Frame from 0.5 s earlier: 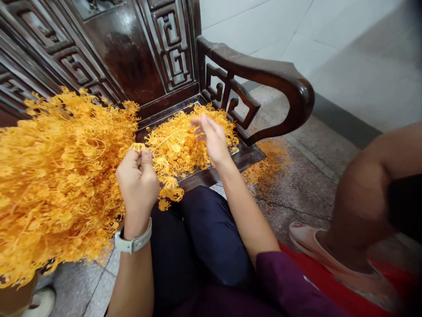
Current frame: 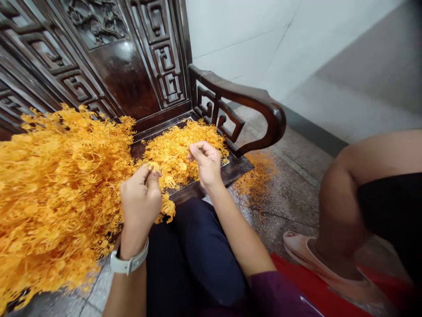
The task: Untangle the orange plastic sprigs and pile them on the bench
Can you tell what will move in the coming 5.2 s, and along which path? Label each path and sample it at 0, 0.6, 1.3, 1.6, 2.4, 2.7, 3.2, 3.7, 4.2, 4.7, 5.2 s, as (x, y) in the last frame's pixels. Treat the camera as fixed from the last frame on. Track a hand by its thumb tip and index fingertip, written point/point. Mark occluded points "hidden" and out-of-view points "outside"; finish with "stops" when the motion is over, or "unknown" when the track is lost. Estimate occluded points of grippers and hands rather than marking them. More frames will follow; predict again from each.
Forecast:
orange plastic sprig: (160, 180) (159, 184) (166, 185) (177, 181) (165, 184) (175, 189) (178, 186) (174, 185) (182, 183) (170, 191) (167, 178)
left hand: (155, 171)/(158, 181) (153, 177)/(156, 188) (159, 176)/(157, 189) (170, 181)/(170, 194) (155, 173)/(153, 188) (163, 179)/(167, 190) (166, 180)/(169, 195) (175, 172)/(176, 187) (181, 177)/(184, 185) (164, 170)/(169, 176) (167, 170)/(169, 171)
right hand: (190, 144)/(191, 151) (212, 130)/(210, 139) (173, 164)/(170, 163) (186, 134)/(191, 140) (185, 160)/(183, 165) (192, 150)/(193, 160) (206, 128)/(208, 135) (174, 155)/(174, 156) (179, 154)/(185, 160) (197, 125)/(199, 122) (171, 171)/(173, 172)

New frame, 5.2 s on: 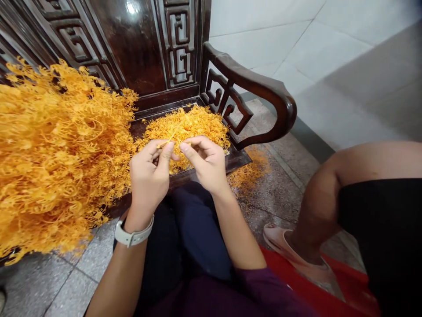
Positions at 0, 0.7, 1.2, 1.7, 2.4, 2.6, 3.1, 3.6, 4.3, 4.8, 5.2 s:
orange plastic sprig: (175, 153) (179, 164) (125, 134) (154, 124) (161, 126) (161, 130) (179, 153) (148, 122) (162, 147) (179, 144) (193, 163)
left hand: (176, 144)/(177, 147) (175, 146)/(175, 152) (129, 123)/(125, 133) (156, 128)/(158, 133) (162, 131)/(167, 131) (161, 130)/(166, 130) (164, 139)/(164, 138) (149, 130)/(150, 133) (157, 137)/(158, 140) (173, 138)/(175, 139) (202, 161)/(196, 167)
right hand: (181, 146)/(181, 147) (187, 159)/(187, 162) (212, 160)/(212, 162) (194, 125)/(182, 133) (166, 166)/(168, 157) (167, 163)/(174, 159) (207, 139)/(209, 144) (194, 122)/(201, 112) (197, 154)/(193, 165) (213, 157)/(209, 168) (206, 152)/(205, 153)

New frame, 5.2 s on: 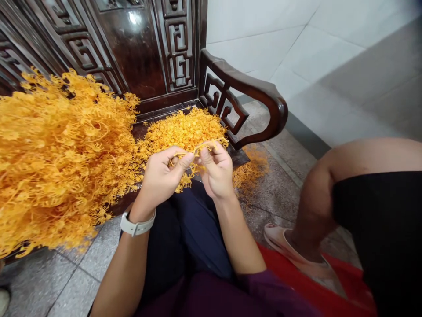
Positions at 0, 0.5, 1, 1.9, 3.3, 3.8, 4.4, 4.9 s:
orange plastic sprig: (190, 158) (192, 158) (189, 164) (157, 150) (158, 155) (150, 159) (161, 155) (165, 153)
left hand: (197, 156)/(192, 163) (198, 161)/(193, 164) (193, 161)/(189, 170) (163, 132)/(162, 139) (158, 135)/(160, 139) (144, 136)/(151, 149) (154, 135)/(162, 134) (167, 141)/(171, 130)
right hand: (200, 148)/(200, 150) (195, 152)/(198, 154) (196, 163)/(201, 160) (197, 119)/(202, 114) (160, 133)/(167, 137) (169, 126)/(175, 128) (168, 131)/(170, 129) (163, 137)/(167, 135)

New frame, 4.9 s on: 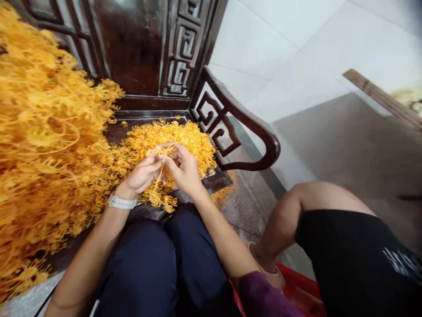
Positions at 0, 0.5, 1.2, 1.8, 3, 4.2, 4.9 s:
orange plastic sprig: (160, 176) (159, 166) (157, 177) (155, 180) (154, 183) (160, 182) (158, 186)
left hand: (166, 161)/(170, 146) (168, 163)/(165, 156) (169, 161)/(174, 145) (167, 151)/(162, 157) (162, 151)/(155, 155) (171, 153)/(169, 157) (169, 162)/(162, 165)
right hand: (161, 156)/(165, 152) (171, 156)/(186, 164) (176, 148)/(179, 149) (165, 157)/(170, 165) (171, 158)/(173, 165) (172, 156)/(175, 156) (177, 171)/(181, 169)

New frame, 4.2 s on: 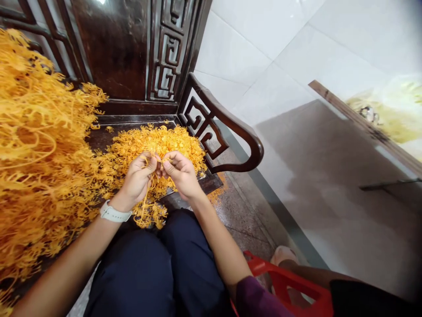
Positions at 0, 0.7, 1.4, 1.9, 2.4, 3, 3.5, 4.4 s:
orange plastic sprig: (149, 189) (147, 194) (140, 197) (142, 196) (141, 199) (154, 199) (155, 198) (182, 164)
left hand: (160, 159)/(157, 163) (158, 168)/(150, 172) (158, 158)/(158, 164) (159, 171)/(155, 181) (158, 166)/(152, 177) (158, 167)/(151, 181) (160, 176)/(150, 188) (189, 102)/(193, 114)
right hand: (161, 162)/(164, 162) (166, 178)/(171, 175) (166, 155)/(167, 149) (160, 168)/(167, 171) (183, 149)/(182, 147) (161, 165)/(163, 165) (165, 168)/(166, 175) (204, 166)/(184, 163)

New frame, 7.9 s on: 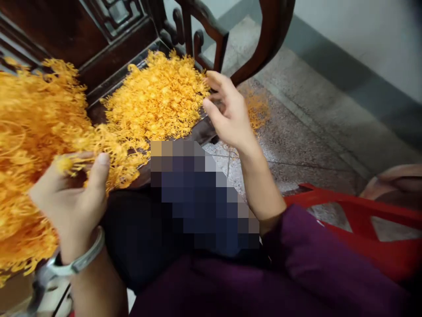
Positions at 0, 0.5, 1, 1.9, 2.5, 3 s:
orange plastic sprig: (99, 158) (94, 144) (111, 136) (97, 133) (129, 141) (107, 129)
left hand: (109, 165)/(99, 161) (88, 126)/(104, 131) (89, 110)/(103, 126) (79, 118)/(78, 132) (139, 126)/(129, 128) (103, 122)/(103, 106)
right hand: (201, 106)/(200, 81) (145, 142)/(147, 129) (122, 128)/(146, 127) (163, 93)/(176, 106) (212, 76)/(205, 91) (181, 85)/(177, 91)

